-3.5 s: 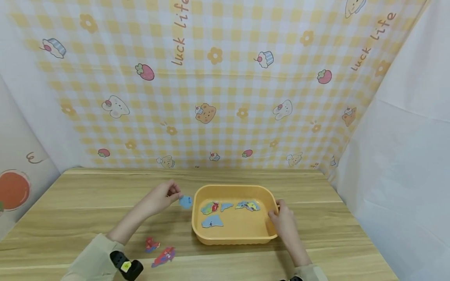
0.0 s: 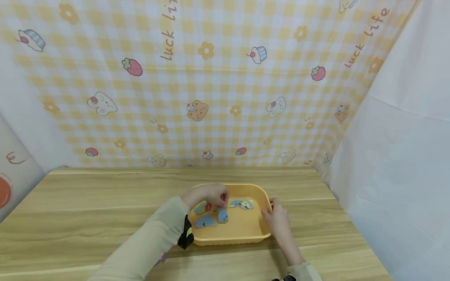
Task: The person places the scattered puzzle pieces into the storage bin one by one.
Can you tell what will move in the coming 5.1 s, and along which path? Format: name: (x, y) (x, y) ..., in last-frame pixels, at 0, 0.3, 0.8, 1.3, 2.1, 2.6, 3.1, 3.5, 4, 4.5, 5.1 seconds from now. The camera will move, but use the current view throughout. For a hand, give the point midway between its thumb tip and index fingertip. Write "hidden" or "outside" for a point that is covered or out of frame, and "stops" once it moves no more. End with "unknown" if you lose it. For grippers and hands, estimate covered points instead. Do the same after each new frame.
left hand: (222, 208) (223, 208) (223, 208) (224, 209) (221, 208) (216, 204) (207, 194) (197, 193) (181, 198) (165, 213) (150, 235)

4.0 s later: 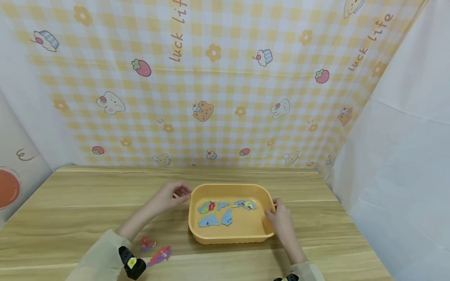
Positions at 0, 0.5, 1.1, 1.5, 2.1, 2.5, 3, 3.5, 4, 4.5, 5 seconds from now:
small red and purple puzzle piece: (148, 244) (148, 244) (148, 244) (149, 242) (148, 244) (147, 245) (148, 243) (150, 242) (157, 229) (167, 216) (180, 207)
left hand: (187, 197) (170, 211) (156, 232) (150, 243) (144, 248) (141, 250) (143, 251) (146, 247) (156, 234) (165, 218) (178, 208)

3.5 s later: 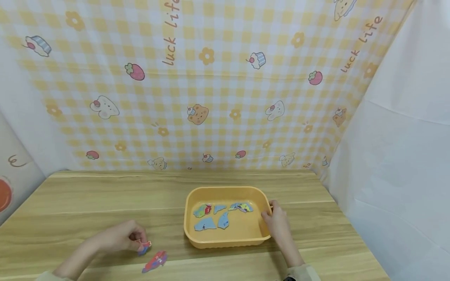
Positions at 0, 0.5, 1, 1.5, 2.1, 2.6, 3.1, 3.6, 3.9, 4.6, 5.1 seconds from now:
small red and purple puzzle piece: (144, 247) (152, 234) (162, 220) (175, 210) (189, 206) (200, 205) (207, 203) (212, 200) (216, 198) (224, 198) (233, 199)
left hand: (140, 252) (150, 238) (160, 223) (173, 212) (187, 207) (199, 204) (204, 202) (211, 198) (215, 197) (224, 196) (233, 199)

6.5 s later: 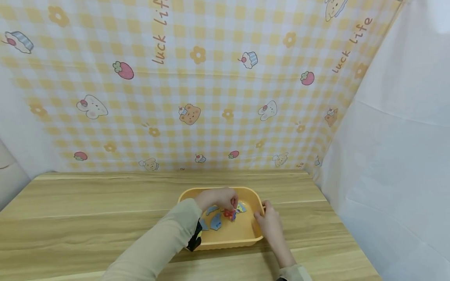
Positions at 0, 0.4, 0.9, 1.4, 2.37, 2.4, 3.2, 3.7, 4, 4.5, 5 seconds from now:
left hand: (231, 212) (230, 215) (231, 215) (230, 211) (196, 200) (194, 200) (146, 235) (139, 264) (138, 273) (138, 278) (142, 273)

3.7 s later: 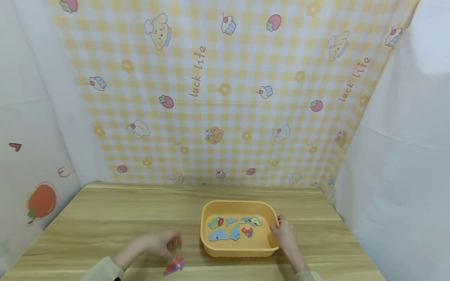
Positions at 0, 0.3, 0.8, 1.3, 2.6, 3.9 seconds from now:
long red and purple puzzle piece: (174, 266) (175, 266) (176, 266) (177, 265) (225, 233) (241, 244)
left hand: (173, 257) (173, 265) (173, 270) (175, 266) (229, 229) (243, 239)

